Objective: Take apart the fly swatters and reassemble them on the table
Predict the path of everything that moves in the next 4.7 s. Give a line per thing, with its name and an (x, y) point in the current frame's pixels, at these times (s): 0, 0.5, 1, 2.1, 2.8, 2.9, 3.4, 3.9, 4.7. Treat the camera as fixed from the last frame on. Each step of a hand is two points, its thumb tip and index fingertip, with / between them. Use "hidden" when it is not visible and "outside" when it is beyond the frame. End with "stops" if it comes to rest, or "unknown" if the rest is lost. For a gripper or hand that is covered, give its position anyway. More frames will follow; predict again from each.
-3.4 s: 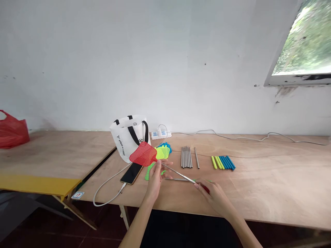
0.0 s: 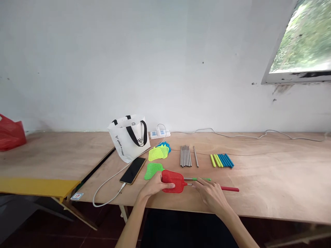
red telescopic fly swatter: (190, 184) (177, 184) stops
green fly swatter head: (154, 170) (154, 170) (155, 170) (154, 159) (156, 162) (157, 162) (158, 163) (171, 169) (178, 173)
telescopic rod with green grip: (189, 179) (189, 179) (188, 178) (188, 180) (195, 169) (194, 169) (195, 170) (206, 179) (217, 185)
left hand: (176, 187)/(173, 184) (158, 179)/(158, 176) (155, 172)/(149, 167) (155, 159)/(152, 154) (157, 160)/(155, 159) (157, 160)/(156, 160) (159, 162)/(157, 161) (172, 168)/(171, 167) (179, 174)/(179, 175)
right hand: (196, 185)/(194, 189) (191, 186)/(186, 183) (195, 181)/(194, 178) (197, 180)/(197, 183) (203, 175)/(198, 170) (203, 175)/(198, 170) (205, 175)/(199, 171) (204, 179)/(198, 175) (200, 181)/(195, 182)

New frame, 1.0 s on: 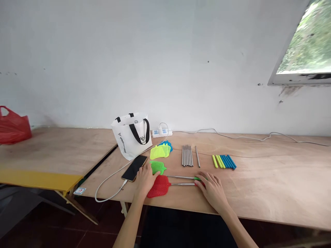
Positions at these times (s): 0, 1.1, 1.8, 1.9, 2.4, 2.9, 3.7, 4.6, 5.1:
green fly swatter head: (157, 168) (157, 157) (159, 160) (160, 160) (161, 161) (174, 168) (180, 172) (160, 173) (160, 174)
telescopic rod with green grip: (190, 178) (190, 180) (197, 169) (196, 169) (197, 170) (208, 179) (219, 186) (192, 176) (193, 176)
left hand: (156, 170)/(151, 165) (158, 157)/(155, 152) (159, 158)/(157, 158) (160, 159)/(158, 158) (161, 160)/(159, 160) (174, 167)/(173, 166) (181, 173)/(181, 174) (159, 170)/(156, 164) (156, 166)/(158, 167)
right hand: (197, 181)/(195, 177) (198, 180)/(199, 183) (205, 175)/(200, 170) (205, 175)/(200, 170) (207, 175)/(201, 171) (206, 179)/(200, 175) (201, 181)/(197, 182) (209, 176)/(205, 175) (219, 175)/(213, 172)

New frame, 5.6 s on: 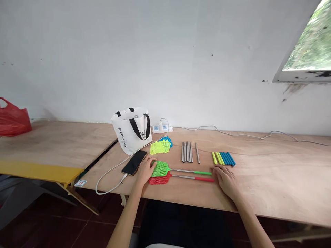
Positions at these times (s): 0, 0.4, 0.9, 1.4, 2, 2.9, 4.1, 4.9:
green fly swatter head: (160, 169) (160, 169) (160, 169) (160, 169) (160, 169) (161, 167) (170, 143) (159, 152)
telescopic rod with green grip: (192, 172) (192, 172) (192, 172) (192, 172) (192, 172) (192, 172) (200, 168) (195, 174)
left hand: (155, 162)/(158, 162) (155, 162)/(157, 162) (155, 162)/(157, 162) (155, 162)/(157, 162) (155, 162)/(157, 162) (157, 162)/(156, 160) (174, 162)/(177, 160) (180, 163)/(183, 165)
right hand: (217, 172)/(211, 168) (217, 172)/(211, 168) (217, 172)/(211, 169) (216, 172)/(211, 168) (217, 172)/(211, 168) (207, 172)/(205, 174) (202, 172)/(199, 175) (197, 176)/(195, 181)

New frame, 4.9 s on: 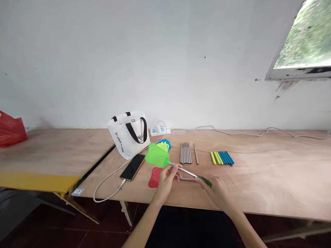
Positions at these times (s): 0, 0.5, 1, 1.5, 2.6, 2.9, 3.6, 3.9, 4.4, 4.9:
green fly swatter head: (157, 156) (158, 155) (162, 157) (121, 152) (164, 162) (165, 163) (115, 154) (116, 156) (164, 165) (150, 159)
telescopic rod with green grip: (194, 176) (194, 176) (194, 180) (186, 170) (194, 179) (196, 181) (186, 167) (189, 169) (198, 182) (194, 176)
left hand: (178, 165)/(182, 167) (179, 166)/(182, 169) (182, 168)/(186, 171) (139, 152)/(142, 157) (184, 170)/(192, 174) (185, 171)/(191, 175) (133, 153)/(138, 157) (138, 155)/(147, 158) (187, 172)/(195, 174) (169, 162)/(176, 168)
right hand: (196, 178)/(195, 183) (195, 178)/(197, 188) (192, 181)/(192, 186) (210, 176)/(213, 185) (191, 178)/(186, 181) (191, 179)/(187, 179) (223, 174)/(222, 178) (220, 175)/(218, 180) (191, 179)/(185, 180) (196, 177)/(195, 180)

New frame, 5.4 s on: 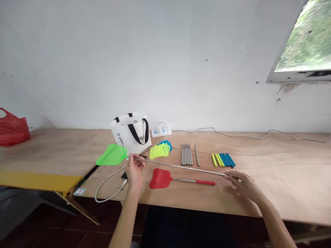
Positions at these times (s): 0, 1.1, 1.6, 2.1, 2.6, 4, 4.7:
red telescopic fly swatter: (180, 180) (180, 180) (180, 180) (180, 180) (180, 180) (174, 167) (171, 169)
green fly swatter head: (112, 155) (167, 165) (167, 167) (168, 165) (156, 176) stops
telescopic rod with green grip: (186, 167) (199, 181) (201, 183) (197, 175) (189, 175) stops
left hand: (133, 153)/(138, 158) (187, 171)/(195, 174) (188, 172)/(195, 173) (204, 188)/(207, 200) (205, 191)/(204, 209) (169, 162)/(172, 166) (128, 155)/(134, 159)
right hand: (226, 176)/(224, 178) (193, 180)/(190, 183) (195, 181)/(190, 182) (202, 180)/(192, 173) (194, 180)/(191, 182) (199, 179)/(197, 183) (232, 180)/(230, 183)

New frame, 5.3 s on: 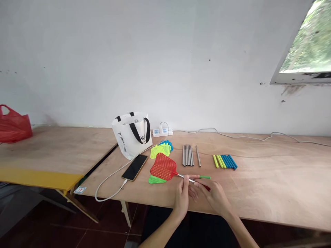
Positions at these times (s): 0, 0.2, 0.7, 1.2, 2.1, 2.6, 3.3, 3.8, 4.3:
red telescopic fly swatter: (183, 177) (182, 175) (184, 177) (170, 166) (173, 168) (168, 169) (178, 180) (177, 177) (178, 177)
left hand: (188, 175)/(197, 178) (185, 173)/(195, 177) (186, 173)/(193, 178) (148, 157)/(154, 164) (122, 155)/(129, 161) (122, 156)/(131, 161) (184, 176)/(193, 184) (189, 176)/(192, 178) (190, 176)/(190, 179)
right hand: (196, 183)/(192, 184) (194, 182)/(191, 187) (195, 181)/(191, 182) (215, 178)/(214, 182) (236, 180)/(236, 181) (234, 183)/(235, 186) (193, 184)/(192, 190) (188, 183)/(186, 186) (190, 185)/(186, 182)

